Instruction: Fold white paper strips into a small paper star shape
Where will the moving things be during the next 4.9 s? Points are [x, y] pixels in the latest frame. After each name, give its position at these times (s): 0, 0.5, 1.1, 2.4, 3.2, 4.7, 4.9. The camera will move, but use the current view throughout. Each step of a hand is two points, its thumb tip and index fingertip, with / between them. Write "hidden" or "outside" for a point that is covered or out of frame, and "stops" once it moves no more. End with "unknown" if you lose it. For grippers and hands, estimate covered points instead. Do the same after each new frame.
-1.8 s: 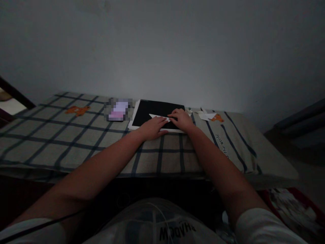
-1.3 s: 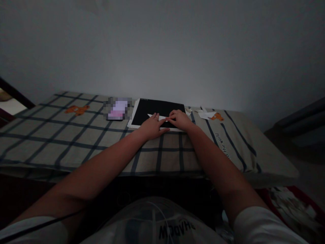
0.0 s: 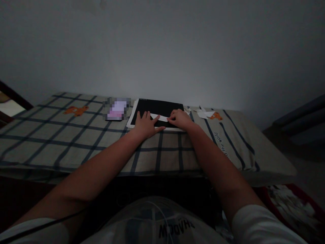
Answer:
left hand: [165, 127]/[159, 116] [161, 120]/[154, 116] [159, 122]/[155, 117] [160, 121]/[160, 122] [165, 127]/[160, 116] [164, 126]/[161, 117] [162, 124]/[159, 115]
right hand: [167, 120]/[168, 121] [166, 121]/[167, 120] [167, 118]/[166, 119] [168, 122]/[166, 122] [164, 122]/[161, 119] stops

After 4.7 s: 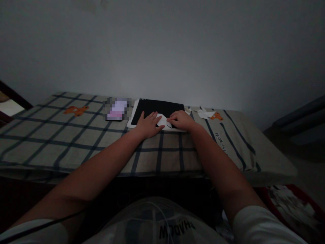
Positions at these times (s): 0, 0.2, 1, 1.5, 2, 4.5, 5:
left hand: [164, 126]/[161, 117] [162, 124]/[159, 115] [159, 123]/[161, 117] [159, 124]/[162, 118] [160, 124]/[163, 117] [162, 125]/[163, 120] [161, 120]/[160, 121]

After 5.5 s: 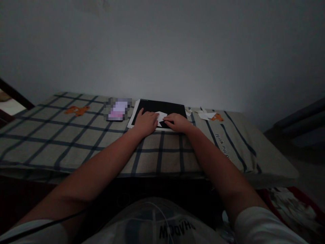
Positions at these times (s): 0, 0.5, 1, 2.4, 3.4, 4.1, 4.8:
right hand: [165, 123]/[162, 122] [167, 122]/[164, 119] [168, 120]/[167, 121] [167, 126]/[164, 124] [165, 126]/[164, 127] [169, 119]/[168, 119] [166, 122]/[167, 122]

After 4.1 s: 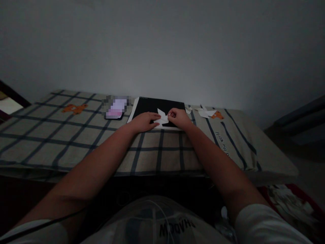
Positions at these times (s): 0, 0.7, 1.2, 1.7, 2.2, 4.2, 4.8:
right hand: [169, 117]/[168, 117] [165, 120]/[166, 120] [166, 119]/[170, 121] [167, 120]/[167, 117] [167, 121]/[165, 122] [168, 122]/[167, 124] [166, 121]/[165, 123]

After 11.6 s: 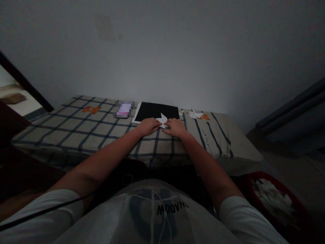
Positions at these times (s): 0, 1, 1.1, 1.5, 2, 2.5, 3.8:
white folded paper star: [162, 121] [188, 108] [193, 108] [192, 112] stops
left hand: [159, 127]/[162, 125] [168, 124]/[171, 117] [170, 126]/[172, 119] [170, 126]/[171, 121] [169, 126]/[170, 123] [155, 124]/[156, 119] [156, 126]/[159, 124]
right hand: [162, 130]/[165, 125] [190, 112]/[189, 111] [197, 109]/[196, 108] [195, 116]/[195, 116] [193, 114]/[195, 115] [167, 124]/[165, 119] [167, 123]/[166, 122]

